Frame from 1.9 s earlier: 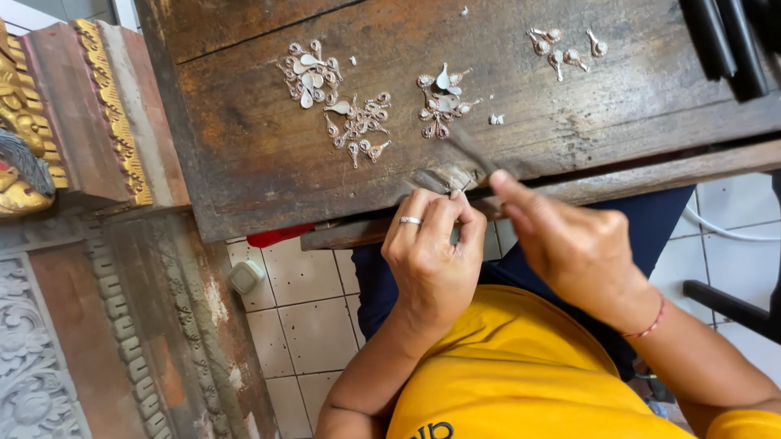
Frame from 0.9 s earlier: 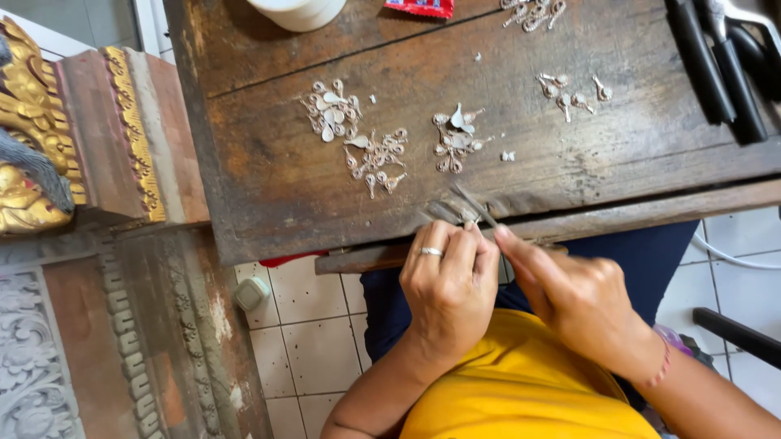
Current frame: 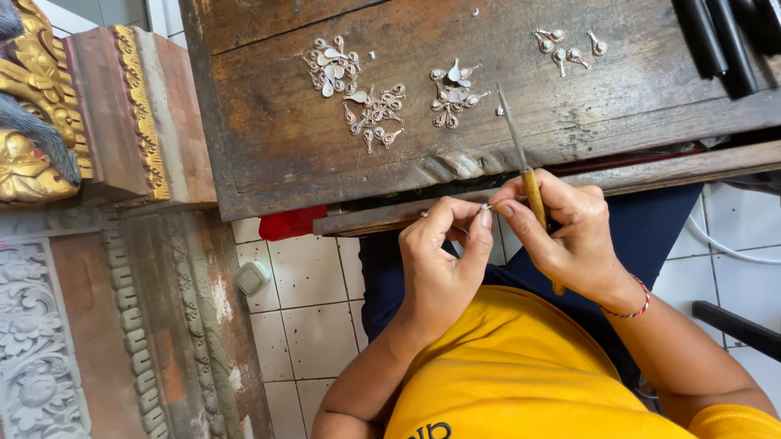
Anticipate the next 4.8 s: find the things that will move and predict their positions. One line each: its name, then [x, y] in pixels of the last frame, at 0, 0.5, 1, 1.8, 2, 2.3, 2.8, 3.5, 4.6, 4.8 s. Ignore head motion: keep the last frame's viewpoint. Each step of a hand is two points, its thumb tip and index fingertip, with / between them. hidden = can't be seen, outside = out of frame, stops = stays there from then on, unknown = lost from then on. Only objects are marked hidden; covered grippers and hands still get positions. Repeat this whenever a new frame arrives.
needle file with yellow wooden handle: [531, 187] [516, 231] [506, 217] [502, 184] [524, 209] [510, 207] [509, 201] [523, 204] [513, 208] [502, 211]
small silver jewelry piece: [486, 207] [469, 181] [470, 184] [471, 178] [471, 178] [471, 182] [471, 180] [470, 180] [473, 202] [466, 199]
left hand: [485, 213]/[486, 217] [466, 193]/[465, 209] [465, 191]/[465, 209] [468, 186]/[467, 209] [467, 185]/[468, 209] [468, 189]/[469, 210] [466, 188]/[466, 210] [464, 192]/[461, 213] [473, 209]/[472, 214] [462, 206]/[463, 214]
right hand: [505, 201]/[498, 204] [520, 260]/[512, 219] [515, 245]/[501, 208] [517, 211]/[497, 180] [532, 241]/[519, 202] [523, 233]/[502, 199] [523, 230]/[506, 197] [533, 237]/[522, 195] [486, 210]/[481, 209] [478, 212]/[472, 209]

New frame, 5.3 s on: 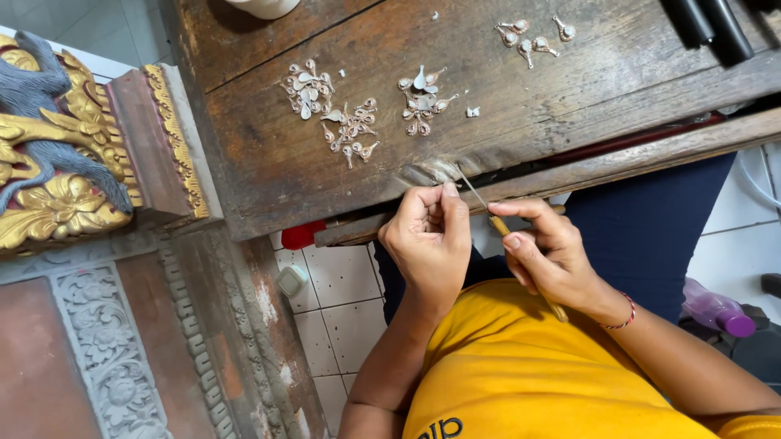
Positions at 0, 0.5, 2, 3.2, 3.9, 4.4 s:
needle file with yellow wooden handle: [505, 233] [499, 237] [507, 176] [514, 245] [494, 218] [493, 210]
small silver jewelry piece: [449, 184] [450, 183] [464, 192] [453, 182] stops
left hand: [441, 186]/[450, 199] [445, 188]/[453, 204] [463, 203]/[455, 219] [449, 189]/[461, 209] stops
right hand: [512, 237]/[493, 213] [499, 239]/[484, 218] [484, 204]/[478, 169] [522, 250]/[503, 227] [498, 229]/[483, 204] [493, 226]/[473, 200]

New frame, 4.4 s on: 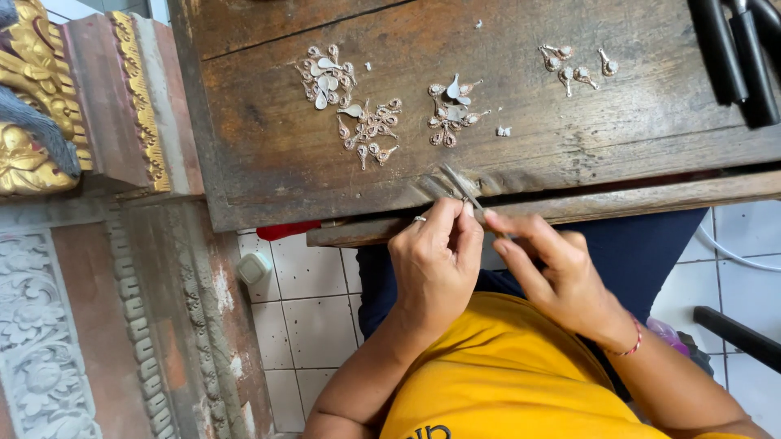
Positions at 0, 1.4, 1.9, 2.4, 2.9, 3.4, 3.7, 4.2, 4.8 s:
needle file with yellow wooden handle: [499, 230] [523, 227] [508, 226] [508, 233] [516, 212] [511, 223] [512, 247] [503, 261] [493, 262]
small silver jewelry piece: [466, 202] [466, 200] [466, 200] [465, 205] [480, 229] [473, 216] [464, 198] stops
left hand: [464, 208]/[466, 226] [465, 208]/[462, 228] [465, 209]/[459, 227] [463, 212]/[456, 230] [477, 239]/[471, 249] [465, 223]/[471, 221] [465, 206]/[469, 206] stops
right hand: [497, 247]/[480, 218] [526, 238]/[507, 209] [505, 238]/[483, 214] [508, 252]/[488, 230] [491, 226]/[489, 222] [489, 226]/[479, 207] [506, 255]/[508, 217] [508, 267]/[497, 241] [496, 268]/[487, 241]

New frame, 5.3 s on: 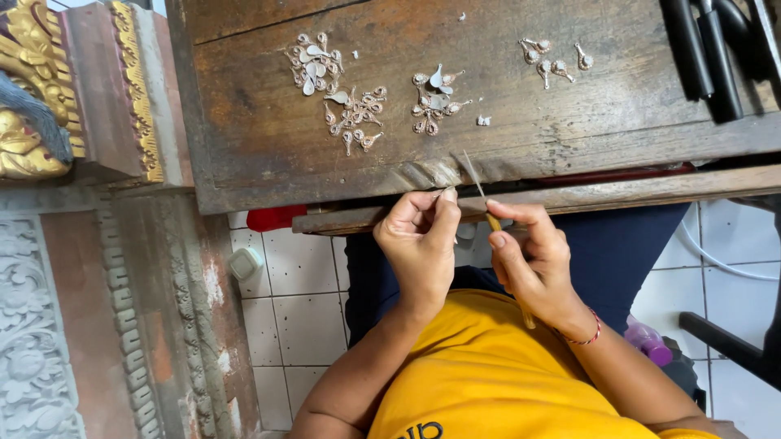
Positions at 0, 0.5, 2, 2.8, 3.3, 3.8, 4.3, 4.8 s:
needle file with yellow wooden handle: [498, 232] [491, 253] [485, 255] [500, 186] [500, 196] [512, 221] [493, 252] [502, 244]
small silver jewelry piece: [449, 189] [445, 189] [444, 188] [447, 188] [461, 204] [448, 189] stops
left hand: [449, 194]/[453, 198] [444, 199]/[448, 199] [444, 200]/[451, 206] [443, 196]/[441, 209] [455, 211]/[457, 215] [445, 194]/[446, 205] [444, 194]/[445, 218] [447, 193]/[447, 215]
right hand: [500, 235]/[489, 206] [498, 260]/[486, 234] [491, 259]/[478, 234] [498, 201]/[483, 167] [473, 205]/[468, 205] [496, 230]/[509, 180] [495, 259]/[483, 237] [500, 252]/[488, 227]

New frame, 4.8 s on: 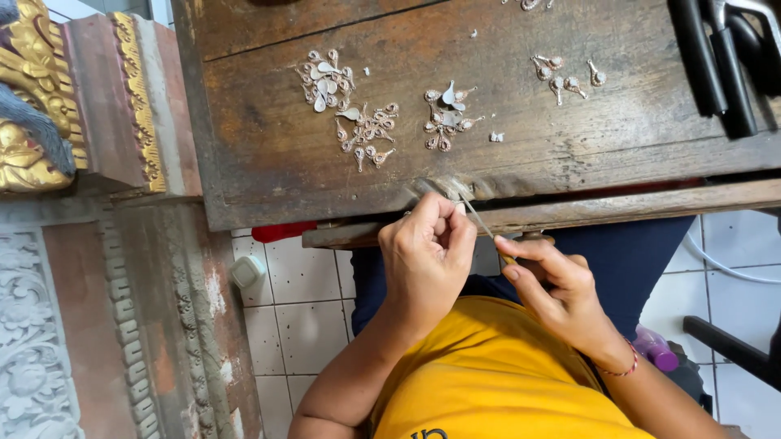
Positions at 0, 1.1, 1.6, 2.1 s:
needle file with yellow wooden handle: [509, 259] [497, 250] [491, 246] [509, 258]

